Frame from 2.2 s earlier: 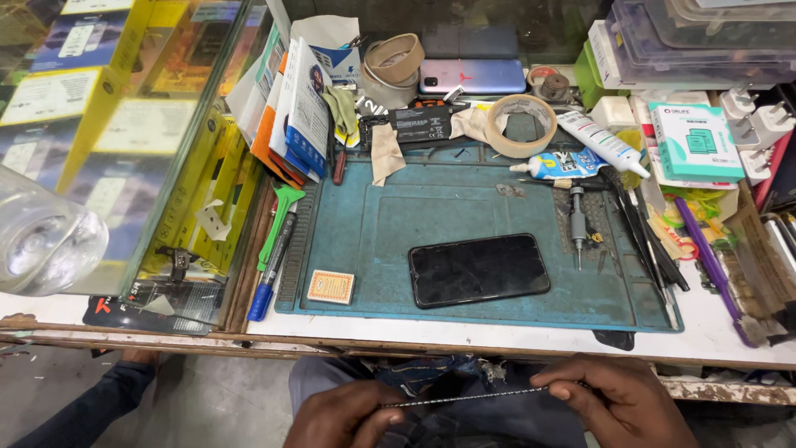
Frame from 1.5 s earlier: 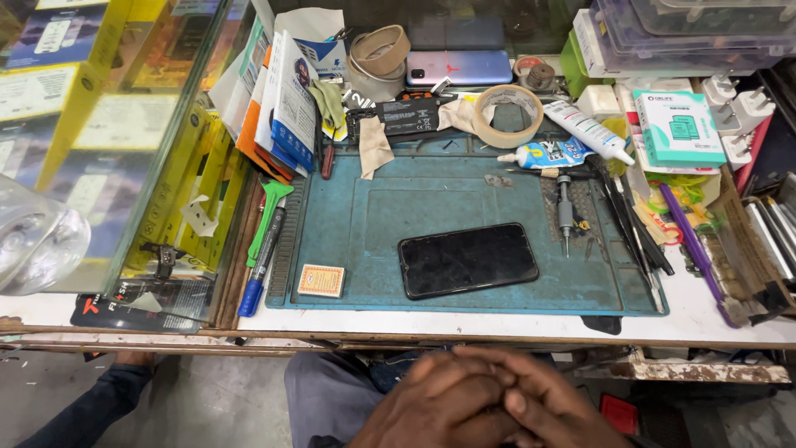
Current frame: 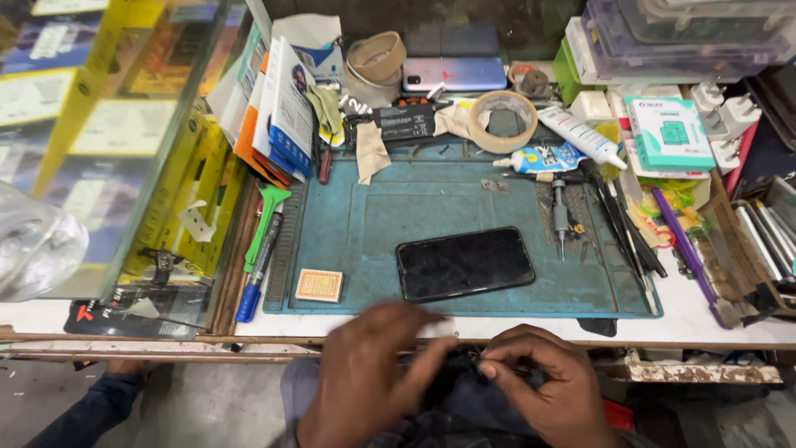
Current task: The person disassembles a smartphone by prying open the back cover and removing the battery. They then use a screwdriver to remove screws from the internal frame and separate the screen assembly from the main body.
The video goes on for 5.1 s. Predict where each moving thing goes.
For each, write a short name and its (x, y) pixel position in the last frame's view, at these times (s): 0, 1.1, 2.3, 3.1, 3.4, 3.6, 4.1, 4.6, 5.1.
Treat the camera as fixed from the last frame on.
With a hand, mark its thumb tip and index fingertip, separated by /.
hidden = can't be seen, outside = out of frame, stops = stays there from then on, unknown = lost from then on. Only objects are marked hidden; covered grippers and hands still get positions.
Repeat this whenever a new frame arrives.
black smartphone: (465, 264) (439, 240) (440, 241) (445, 242) (445, 241) (445, 241) (435, 238) (440, 241) (437, 232)
SIM ejector pin: hidden (469, 313) (453, 323) (467, 313) (465, 313) (466, 314) hidden hidden hidden
left hand: (451, 342)/(443, 317) (458, 251)/(447, 217) (463, 251)/(447, 215) (473, 252)/(445, 215) (473, 251)/(445, 213) (473, 252)/(445, 214) (466, 254)/(441, 214) (470, 261)/(439, 212) (467, 252)/(424, 201)
right hand: (488, 369)/(492, 359) (487, 319)/(482, 319) (476, 324)/(478, 328) (482, 314)/(481, 311) (480, 311)/(480, 312) (480, 310)/(482, 312) (735, 436)/(731, 426) (628, 393)/(607, 377) (487, 287)/(478, 282)

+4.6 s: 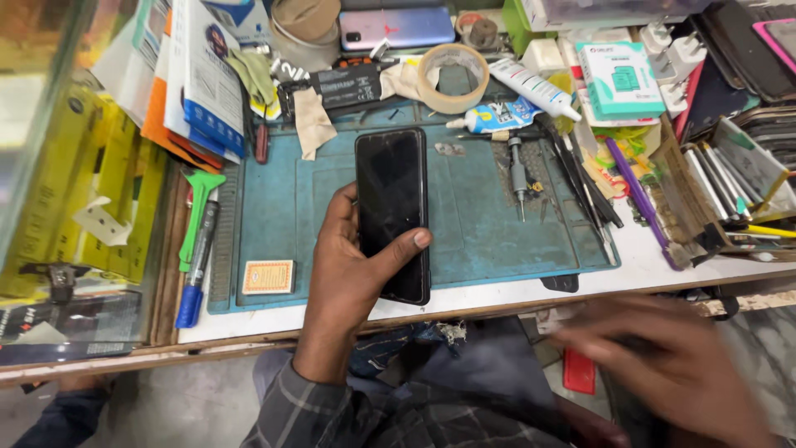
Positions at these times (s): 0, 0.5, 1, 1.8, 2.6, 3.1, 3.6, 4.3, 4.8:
black smartphone: (393, 215) (387, 207) (381, 209) (368, 206) (361, 208) (366, 211) (370, 210) (369, 208) (358, 212)
black SIM tray: hidden hidden hidden hidden hidden hidden hidden (425, 262) (449, 201)
left hand: (424, 236)/(387, 184) (420, 227)/(368, 174) (416, 224)/(358, 170) (403, 220)/(341, 162) (395, 223)/(326, 171) (401, 226)/(331, 173) (406, 227)/(337, 174) (402, 226)/(335, 173) (391, 227)/(321, 169)
right hand: (593, 349)/(572, 336) (446, 260)/(437, 255) (428, 260)/(432, 265) (427, 245)/(423, 251) (425, 251)/(424, 251) (430, 255)/(428, 248) (430, 252)/(429, 253) (440, 255)/(438, 244) (455, 202)/(459, 188)

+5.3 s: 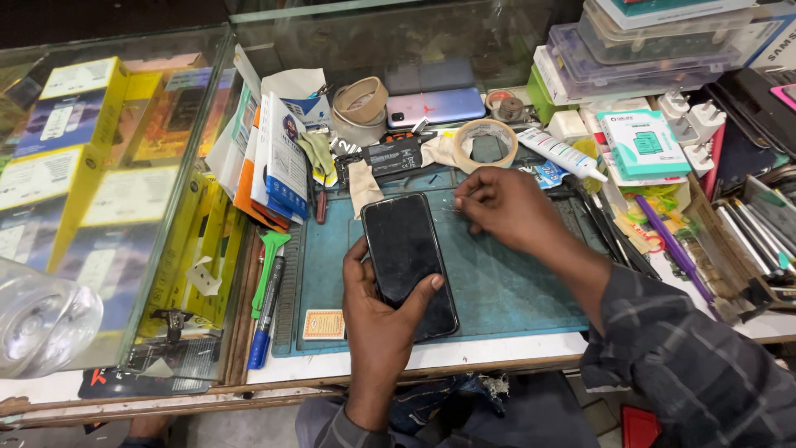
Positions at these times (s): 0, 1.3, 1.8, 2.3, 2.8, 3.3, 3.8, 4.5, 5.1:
black smartphone: (409, 266) (438, 294) (426, 295) (424, 296) (407, 311) (406, 310) (418, 412) outside outside
black and white pry card with yellow print: hidden hidden hidden hidden hidden (527, 250) (505, 337) (462, 437) (461, 433)
grey precision screwdriver: (542, 230) (542, 230) (542, 230) (570, 231) (560, 228) (543, 229) (530, 229) stops
left hand: (437, 277)/(381, 233) (454, 305)/(387, 232) (447, 299)/(355, 233) (444, 298)/(340, 235) (424, 299)/(336, 230) (413, 287)/(371, 222) (413, 396)/(462, 404) outside outside
right hand: (458, 201)/(460, 200) (464, 312)/(465, 286) (525, 249)/(543, 229) (553, 238)/(561, 214) (543, 234)/(546, 219) (524, 237)/(521, 243) (486, 346)/(490, 333) outside/(456, 435) (450, 444)/(443, 440)

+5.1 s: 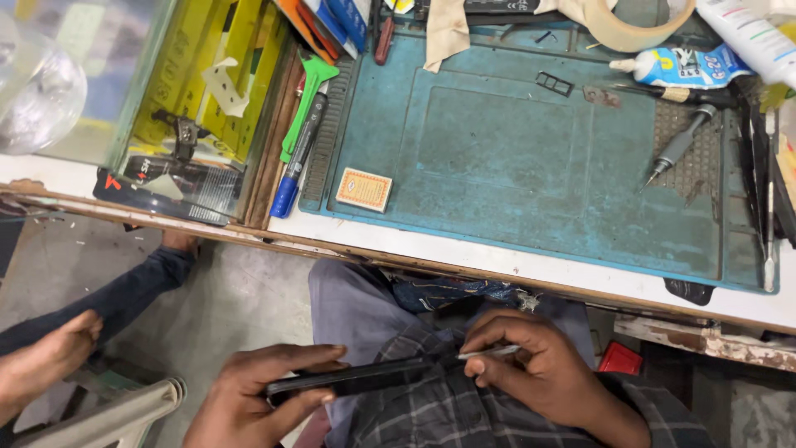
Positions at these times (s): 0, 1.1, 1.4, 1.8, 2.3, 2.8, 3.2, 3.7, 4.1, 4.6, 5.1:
black smartphone: (352, 378) (406, 384) (411, 385) (415, 382) (418, 379) (437, 377) (445, 374) (454, 362) (468, 377) (493, 378) (505, 376)
black and white pry card with yellow print: (489, 353) (492, 391) (493, 394) (497, 393) (496, 391) (482, 380) (470, 365) (494, 353) (524, 363) (549, 373) (558, 367)
left hand: (329, 394)/(338, 350) (380, 393)/(387, 368) (386, 391)/(395, 367) (397, 386)/(403, 362) (405, 381)/(412, 358) (434, 384)/(437, 354) (447, 388)/(468, 311) (464, 362)/(460, 320) (483, 372)/(457, 343) (510, 375)/(484, 344) (529, 385)/(505, 349)
right hand: (473, 360)/(465, 354) (474, 400)/(472, 383) (475, 406)/(475, 385) (477, 402)/(479, 383) (473, 396)/(476, 379) (460, 388)/(464, 370) (449, 368)/(449, 344) (468, 353)/(464, 329) (486, 359)/(496, 336) (516, 358)/(524, 346) (521, 358)/(530, 336)

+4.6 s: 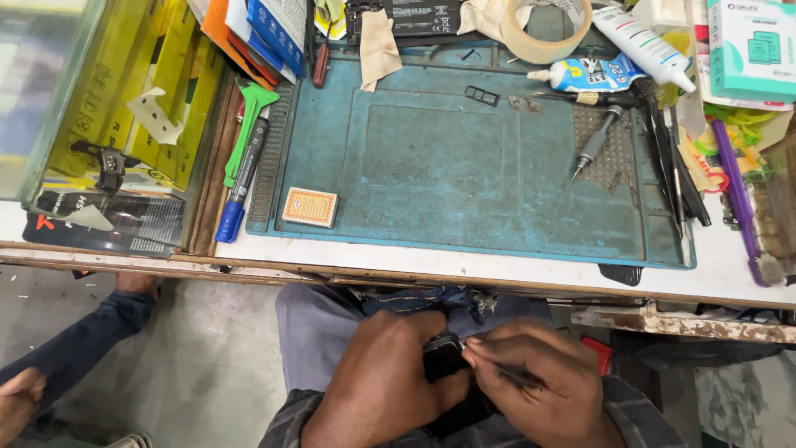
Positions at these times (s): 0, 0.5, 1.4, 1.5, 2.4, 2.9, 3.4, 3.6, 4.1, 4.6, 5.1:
black smartphone: (453, 380) (463, 376) (470, 365) (474, 363) (482, 363) (469, 364) (481, 370) (482, 368) (500, 360) (507, 374) (510, 374)
black and white pry card with yellow print: (504, 368) (509, 361) (552, 381) (554, 372) (542, 370) (495, 368) (456, 339) (450, 337) (496, 316) (489, 362) (488, 344)
left hand: (468, 374)/(442, 347) (485, 382)/(461, 350) (514, 371)/(471, 355) (519, 372)/(477, 353) (525, 384)/(439, 291) (504, 386)/(445, 317) (516, 393)/(465, 327) (516, 393)/(470, 323) (529, 385)/(471, 309) (524, 395)/(483, 332) (529, 400)/(479, 332)
right hand: (473, 358)/(479, 344) (477, 356)/(481, 334) (516, 375)/(511, 348) (524, 373)/(514, 342) (543, 370)/(529, 338) (513, 367)/(497, 336) (492, 349)/(480, 322) (493, 351)/(480, 321) (522, 347)/(517, 315) (531, 370)/(509, 332) (529, 357)/(510, 327)

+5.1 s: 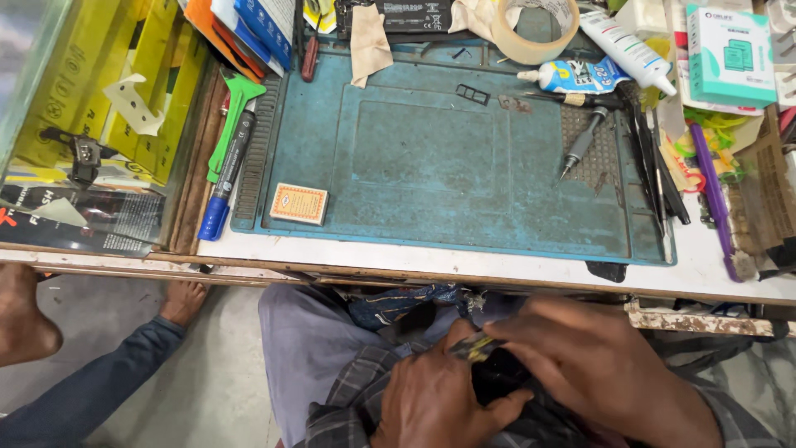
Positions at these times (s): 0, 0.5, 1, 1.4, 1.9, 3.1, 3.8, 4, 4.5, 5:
black smartphone: (500, 377) (504, 380) (510, 395) (507, 383) (504, 400) (483, 396) (446, 380) (421, 366) (433, 382) (442, 385)
black and white pry card with yellow print: (479, 346) (519, 378) (492, 377) (500, 359) (538, 402) (496, 387) (449, 370) (432, 351) (439, 328) (440, 315)
left hand: (519, 403)/(469, 336) (523, 411)/(485, 348) (526, 417)/(490, 350) (527, 409)/(484, 343) (498, 420)/(481, 382) (468, 423)/(456, 391) (430, 381)/(429, 357) (407, 345)/(404, 327) (448, 376)/(435, 315) (457, 377)/(447, 323)
right hand: (519, 359)/(501, 329) (537, 375)/(531, 344) (532, 381)/(518, 351) (541, 364)/(525, 336) (566, 389)/(551, 364) (547, 391)/(518, 364) (481, 389)/(468, 359) (458, 377)/(453, 349) (450, 347)/(451, 333) (454, 338)/(459, 320)

